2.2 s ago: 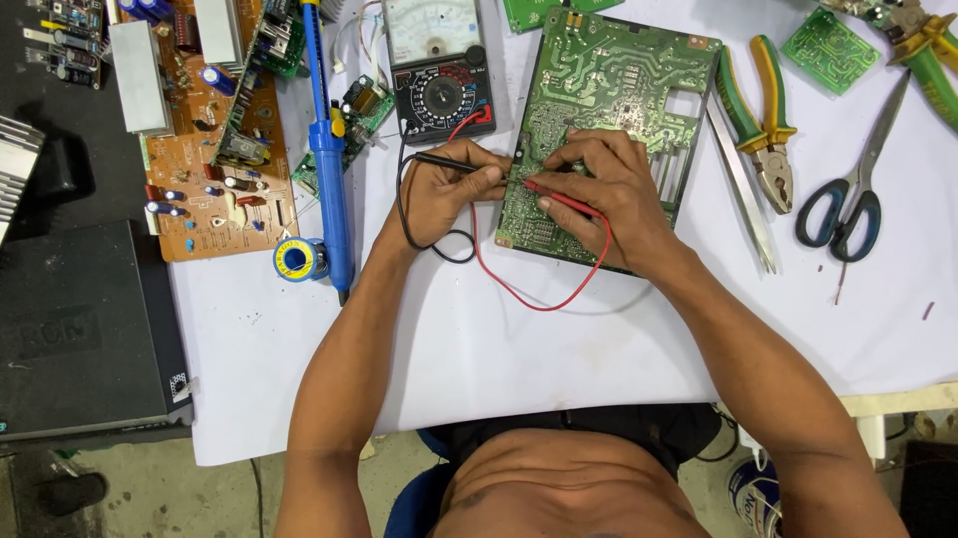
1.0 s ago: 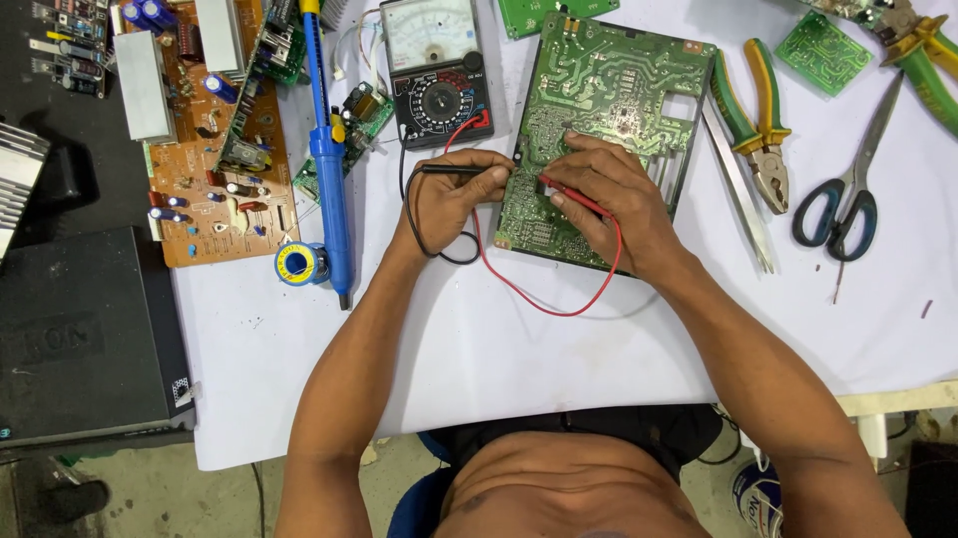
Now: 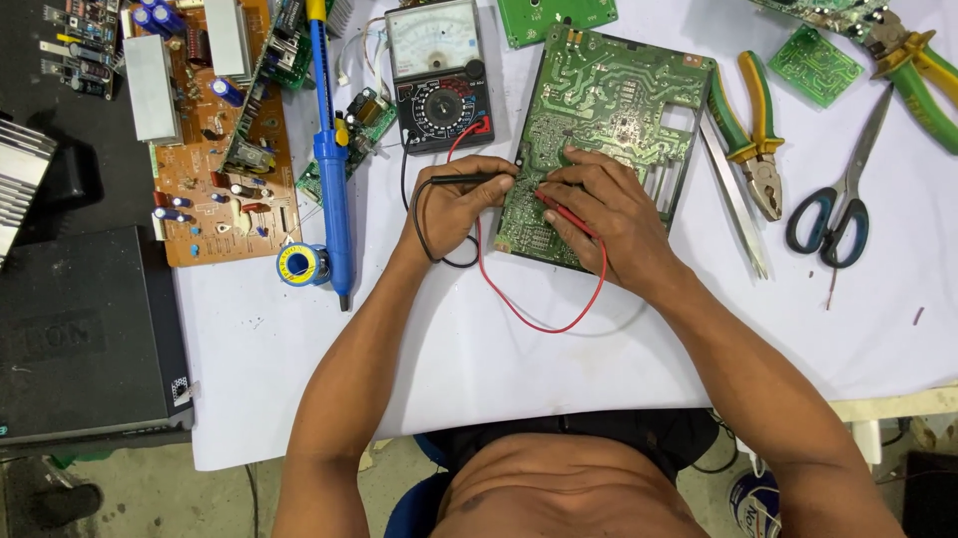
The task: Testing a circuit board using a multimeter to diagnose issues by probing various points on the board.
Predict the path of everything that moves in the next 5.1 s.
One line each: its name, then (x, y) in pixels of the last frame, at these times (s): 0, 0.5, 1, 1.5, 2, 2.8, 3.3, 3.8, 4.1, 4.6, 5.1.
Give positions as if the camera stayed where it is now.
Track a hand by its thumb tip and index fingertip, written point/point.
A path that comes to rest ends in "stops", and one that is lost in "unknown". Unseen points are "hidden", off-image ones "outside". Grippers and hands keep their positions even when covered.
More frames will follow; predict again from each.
red multimeter probe: (566, 214) (571, 207) (574, 215) (572, 216) (556, 221) (573, 213) (573, 205) (569, 206) (571, 207) (564, 240) (571, 230)
left hand: (514, 179)/(516, 170) (513, 180)/(516, 178) (515, 186)/(516, 183) (512, 187)/(513, 184) (509, 188)/(512, 186) (510, 199)/(511, 190) (510, 180)/(513, 175) (507, 183)/(512, 180) (506, 197)/(508, 195) (506, 201)/(509, 200) (506, 210)/(508, 208)
right hand: (545, 209)/(539, 190) (550, 207)/(545, 188) (549, 214)/(545, 198) (546, 214)/(542, 198) (540, 211)/(539, 193) (549, 213)/(544, 198) (552, 207)/(547, 188) (545, 206)/(540, 189) (549, 208)/(543, 193) (543, 240)/(535, 222) (546, 228)/(539, 210)

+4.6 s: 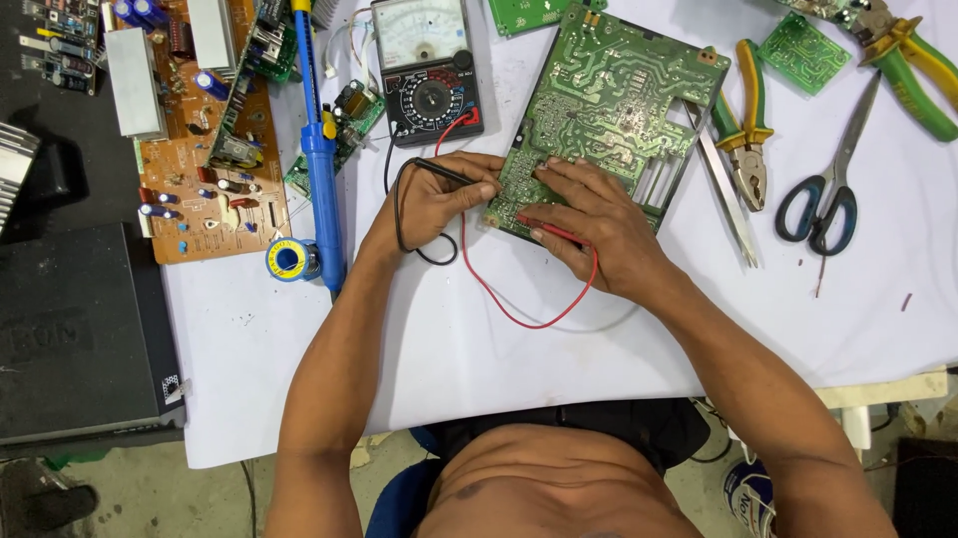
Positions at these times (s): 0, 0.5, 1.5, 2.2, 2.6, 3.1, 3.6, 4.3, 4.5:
black multimeter probe: (448, 173) (449, 176) (454, 180) (469, 195) (474, 191) (473, 188) (510, 218) (490, 200) (477, 188)
red multimeter probe: (552, 230) (560, 219) (558, 219) (581, 227) (574, 234) (609, 221) (618, 249) (602, 239) (578, 222)
left hand: (494, 191)/(497, 190) (494, 200)/(497, 199) (501, 199)/(504, 189) (518, 215)/(519, 196) (520, 207)/(521, 191) (521, 196)/(519, 181) (553, 234)/(553, 222) (534, 213)/(533, 198) (522, 199)/(518, 183)
right hand: (532, 230)/(524, 213) (535, 218)/(527, 200) (535, 218)/(525, 202) (558, 229)/(548, 212) (554, 227)/(542, 208) (587, 218)/(581, 198) (590, 246)/(587, 234) (570, 231)/(564, 214) (550, 213)/(546, 198)

